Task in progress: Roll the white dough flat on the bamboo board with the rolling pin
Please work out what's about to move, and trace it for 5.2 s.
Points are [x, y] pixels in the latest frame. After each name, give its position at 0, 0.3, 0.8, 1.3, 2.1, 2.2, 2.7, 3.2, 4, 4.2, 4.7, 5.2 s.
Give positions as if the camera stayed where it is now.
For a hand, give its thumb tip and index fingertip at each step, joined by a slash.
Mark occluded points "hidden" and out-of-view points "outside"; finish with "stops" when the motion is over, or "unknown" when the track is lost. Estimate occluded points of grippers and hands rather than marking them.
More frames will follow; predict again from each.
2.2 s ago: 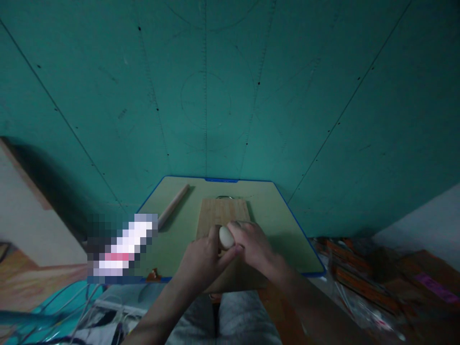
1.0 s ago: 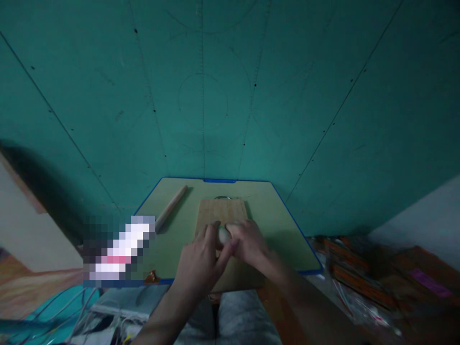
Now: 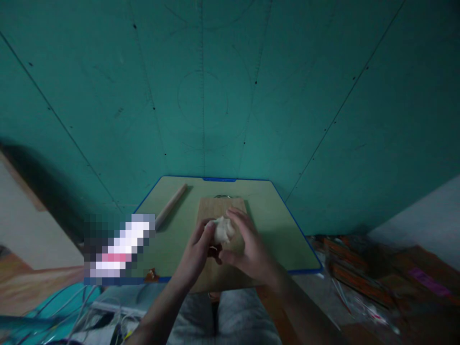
white dough: [224, 231] [231, 241] [223, 234] [225, 239] [225, 237] [225, 237] [225, 237] [224, 229] [214, 234] [220, 237] [221, 240] [228, 240]
left hand: [217, 223]/[220, 225] [224, 230]/[225, 240] [222, 223]/[227, 226] [228, 230]/[229, 234] [216, 221]/[226, 221] [218, 219]/[229, 219] [216, 218]/[226, 227] [217, 211]/[217, 229] [206, 209]/[212, 226] [207, 212]/[215, 226] [210, 211]/[218, 220] [220, 234]/[228, 239]
right hand: [217, 256]/[225, 214] [216, 247]/[219, 228] [240, 222]/[226, 210] [238, 212]/[219, 218] [229, 234]/[217, 232] [232, 231]/[217, 234] [237, 221]/[230, 214] [233, 216]/[228, 228] [209, 248]/[205, 222] [206, 250]/[205, 223] [209, 254]/[208, 226] [216, 252]/[217, 215]

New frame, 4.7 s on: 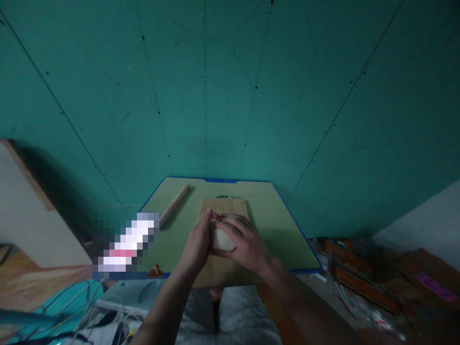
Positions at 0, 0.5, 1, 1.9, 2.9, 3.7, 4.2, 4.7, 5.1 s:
white dough: [223, 237] [229, 237] [229, 240] [235, 236] [234, 246] [228, 249] [210, 248] [235, 236] [206, 221]
left hand: [212, 209]/[219, 218] [221, 230]/[229, 236] [223, 231]/[228, 233] [236, 247]/[233, 227] [235, 240]/[241, 238] [225, 232]/[234, 230] [209, 227]/[211, 234] [239, 225]/[237, 232] [206, 205]/[209, 213]
right hand: [211, 250]/[210, 223] [217, 248]/[219, 212] [216, 251]/[214, 224] [226, 243]/[224, 222] [221, 248]/[226, 239] [210, 285]/[223, 208] [260, 231]/[234, 218] [253, 227]/[217, 226] [265, 225]/[227, 230]

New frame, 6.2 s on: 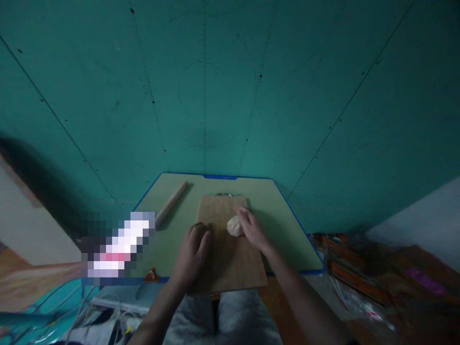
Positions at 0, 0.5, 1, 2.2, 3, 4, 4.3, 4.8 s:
white dough: [235, 226] hidden hidden [239, 215] [227, 217] [228, 233] stops
left hand: [208, 232]/[210, 229] [202, 237]/[201, 221] [201, 239]/[194, 221] [195, 239]/[197, 223] [200, 236]/[203, 226] [229, 235]/[233, 222] [243, 215]/[239, 209] [229, 241]/[231, 226]
right hand: [236, 209]/[232, 208] [220, 208]/[216, 204] [206, 227]/[202, 213] [242, 213]/[237, 204] [230, 224]/[226, 207] [243, 224]/[244, 209] [243, 232]/[243, 216] [241, 224]/[244, 210]

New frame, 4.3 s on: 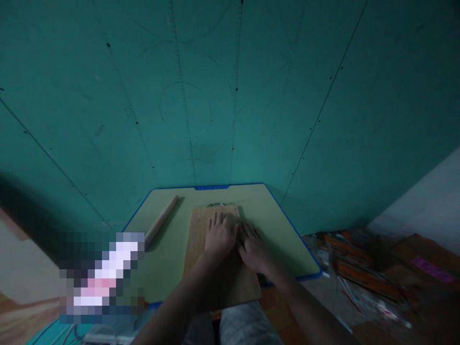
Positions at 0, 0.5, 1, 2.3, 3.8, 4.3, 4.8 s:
white dough: [220, 247] [221, 248] [215, 245] [192, 239] [200, 230] [236, 229] [219, 226]
left hand: [234, 226]/[230, 220] [221, 256]/[223, 239] [216, 251]/[214, 237] [190, 239]/[193, 233] [204, 232]/[200, 231] [208, 248]/[207, 229] [195, 260]/[199, 249]
right hand: [237, 244]/[236, 227] [233, 235]/[236, 220] [234, 267]/[232, 243] [200, 252]/[203, 227] [240, 211]/[214, 217] [228, 224]/[231, 221] [215, 223]/[216, 215]

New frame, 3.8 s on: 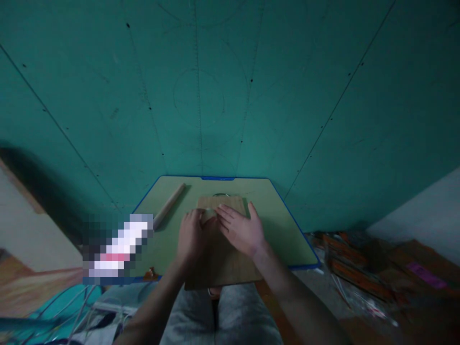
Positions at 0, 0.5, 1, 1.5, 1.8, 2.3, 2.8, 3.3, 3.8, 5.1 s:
white dough: [208, 216] [241, 217] [224, 213] [229, 222] [232, 227] [229, 225] [227, 223] [225, 221] [233, 220] [224, 225]
wooden rolling pin: [169, 206] [169, 206] [169, 206] [169, 206] [169, 206] [169, 206] [169, 206] [169, 206] [169, 203] [215, 220]
left hand: [211, 218]/[207, 216] [215, 232]/[215, 215] [202, 242]/[206, 233] [200, 247]/[207, 234] [201, 246]/[208, 237] [199, 249]/[205, 242] [203, 250]/[210, 242] [202, 248]/[209, 245] [176, 216]/[174, 211] [209, 224]/[201, 225]
right hand: [247, 201]/[222, 204] [235, 212]/[237, 210] [222, 211]/[223, 204] [215, 237]/[208, 221] [234, 236]/[229, 220] [211, 242]/[204, 226] [198, 219]/[200, 211] [222, 210]/[224, 207] [227, 224]/[223, 221] [240, 203]/[236, 202]

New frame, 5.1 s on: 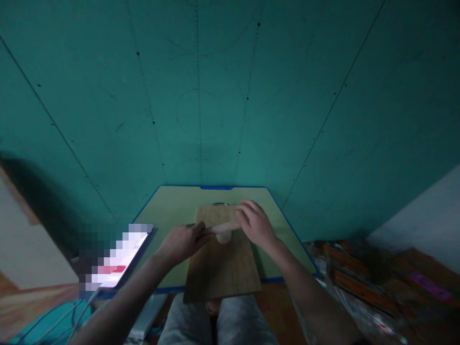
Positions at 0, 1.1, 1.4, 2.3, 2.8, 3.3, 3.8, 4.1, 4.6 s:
wooden rolling pin: [214, 230] [219, 219] [220, 225] [219, 241] [219, 228] [219, 219] [218, 224] [218, 230] [220, 237]
left hand: [208, 234]/[200, 235] [211, 211]/[206, 211] [209, 221]/[207, 212] [207, 260]/[207, 239] [211, 226]/[205, 212] [210, 209]/[204, 201] [210, 221]/[206, 210] [212, 236]/[206, 220] [208, 250]/[209, 242]
right hand: [238, 213]/[235, 212] [233, 211]/[232, 215] [236, 222]/[233, 221] [241, 255]/[239, 234] [236, 226]/[233, 216] [233, 209]/[232, 210] [233, 225]/[232, 217] [235, 237]/[234, 222] [245, 239]/[238, 234]

